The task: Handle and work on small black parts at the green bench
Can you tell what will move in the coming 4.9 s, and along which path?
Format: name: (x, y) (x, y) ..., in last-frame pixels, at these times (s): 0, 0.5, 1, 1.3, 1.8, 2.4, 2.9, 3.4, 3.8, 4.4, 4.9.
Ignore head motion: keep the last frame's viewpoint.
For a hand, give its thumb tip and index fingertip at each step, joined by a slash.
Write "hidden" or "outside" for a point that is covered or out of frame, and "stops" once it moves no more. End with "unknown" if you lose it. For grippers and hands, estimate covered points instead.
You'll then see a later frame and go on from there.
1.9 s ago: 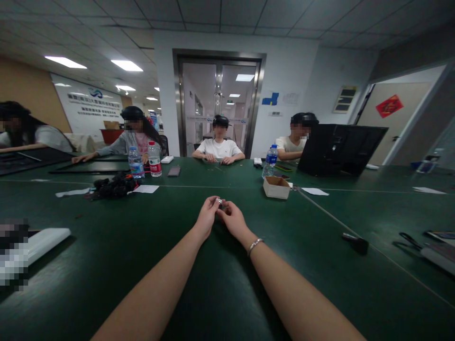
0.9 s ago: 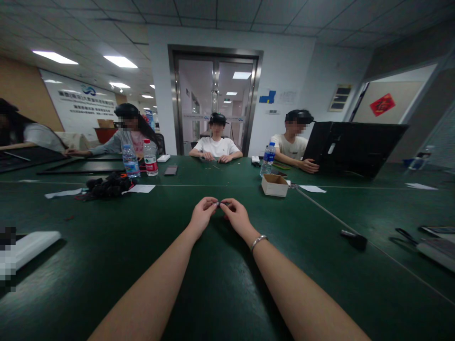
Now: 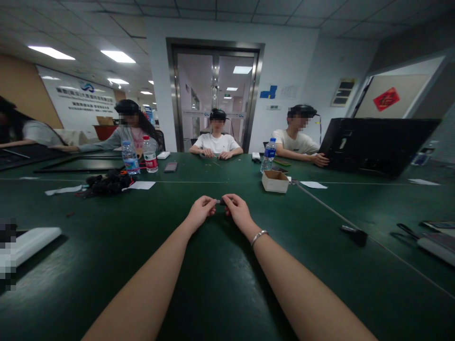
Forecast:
left hand: (218, 201)/(214, 203) (219, 206)/(217, 201) (214, 199)/(211, 209) (210, 197)/(208, 212) (213, 198)/(211, 207) (218, 204)/(216, 202) (213, 198)/(211, 212) (209, 195)/(210, 214) (214, 200)/(215, 200) (215, 198)/(212, 209) (220, 205)/(216, 202)
right hand: (223, 198)/(222, 199) (223, 198)/(222, 200) (220, 204)/(220, 198) (218, 208)/(217, 198) (222, 198)/(220, 203) (224, 198)/(222, 201) (220, 206)/(220, 200) (219, 212)/(218, 202) (223, 204)/(222, 199) (223, 209)/(222, 201) (225, 198)/(223, 203)

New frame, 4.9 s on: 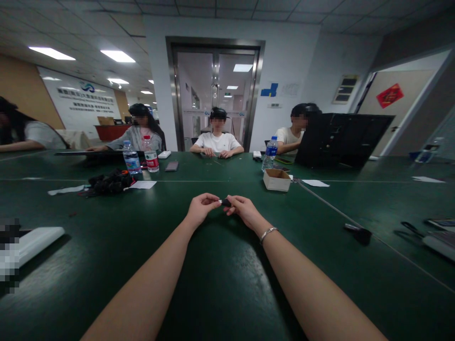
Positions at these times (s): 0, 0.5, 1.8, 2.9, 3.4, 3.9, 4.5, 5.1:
left hand: (222, 204)/(219, 200) (220, 196)/(218, 203) (224, 204)/(219, 198) (223, 200)/(221, 205) (223, 202)/(220, 208) (221, 198)/(221, 208) (220, 197)/(220, 208) (209, 186)/(218, 187)
right hand: (228, 196)/(225, 202) (227, 196)/(226, 202) (227, 197)/(225, 202) (227, 201)/(225, 200) (227, 201)/(226, 199) (228, 201)/(226, 199) (228, 201)/(226, 199) (221, 194)/(220, 193)

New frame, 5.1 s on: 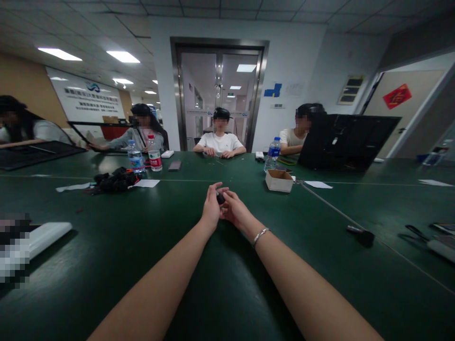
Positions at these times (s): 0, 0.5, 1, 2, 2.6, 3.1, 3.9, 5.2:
small black part with silver tip: (220, 198) (156, 210) (93, 222) hidden (70, 237) stops
small black part with silver tip: (360, 234) (360, 234) (342, 226) (224, 210) (234, 211) (239, 205) (227, 205) (226, 203)
left hand: (211, 185)/(220, 186) (155, 202)/(153, 208) (97, 221)/(95, 217) (103, 222)/(106, 214) (225, 216)/(222, 198) (220, 216)/(224, 210) (224, 202)/(224, 203) (223, 198)/(221, 205)
right hand: (223, 194)/(222, 193) (284, 202)/(286, 199) (338, 224)/(335, 224) (223, 213)/(220, 209) (231, 205)/(227, 204) (231, 209)/(230, 208) (223, 209)/(224, 206) (227, 207)/(226, 201)

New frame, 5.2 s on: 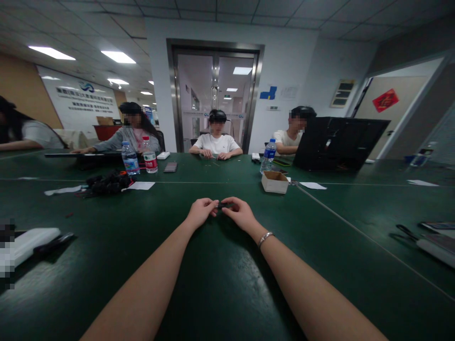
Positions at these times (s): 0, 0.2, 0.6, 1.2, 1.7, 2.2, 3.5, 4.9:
left hand: (219, 201)/(218, 207) (219, 200)/(217, 208) (221, 204)/(219, 205) (223, 209)/(220, 203) (222, 208)/(220, 202) (221, 205)/(219, 202) (221, 206)/(220, 203) (219, 202)/(219, 202)
right hand: (223, 210)/(222, 203) (223, 210)/(222, 203) (223, 208)/(222, 203) (227, 199)/(226, 202) (224, 204)/(224, 203) stops

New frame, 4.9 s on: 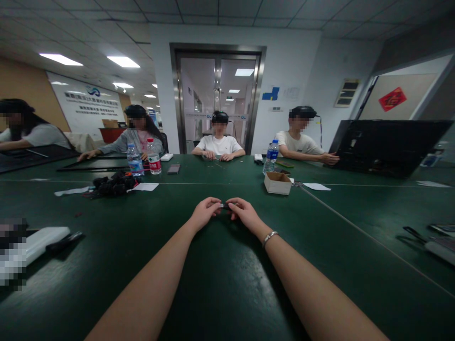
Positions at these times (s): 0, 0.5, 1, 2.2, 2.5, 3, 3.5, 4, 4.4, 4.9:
left hand: (221, 204)/(221, 203) (224, 209)/(222, 205) (224, 207)/(222, 206) (221, 204)/(220, 211) (221, 204)/(221, 208) (222, 205)/(221, 210) stops

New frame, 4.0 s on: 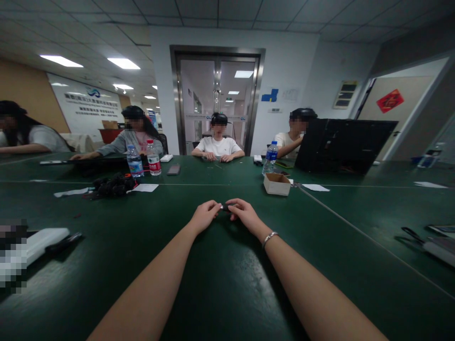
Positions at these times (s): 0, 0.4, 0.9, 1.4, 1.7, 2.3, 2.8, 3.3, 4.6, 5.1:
small black part with silver tip: (225, 207) (225, 208) (225, 208) (223, 214) (250, 201) (342, 227) (351, 228) (346, 228) (346, 230) (341, 230)
left hand: (221, 204)/(221, 211) (220, 202)/(220, 213) (221, 205)/(221, 213) (221, 202)/(220, 217) (218, 202)/(221, 215) (220, 203)/(222, 216) (222, 205)/(223, 219) (167, 217)/(168, 219) unknown
right hand: (228, 207)/(227, 205) (228, 208)/(226, 205) (226, 211)/(226, 207) (222, 217)/(221, 214) (249, 202)/(247, 205) (339, 213)/(336, 219) (342, 214)/(347, 216) (347, 216)/(340, 222) (335, 226)/(344, 228) (331, 225)/(338, 231)

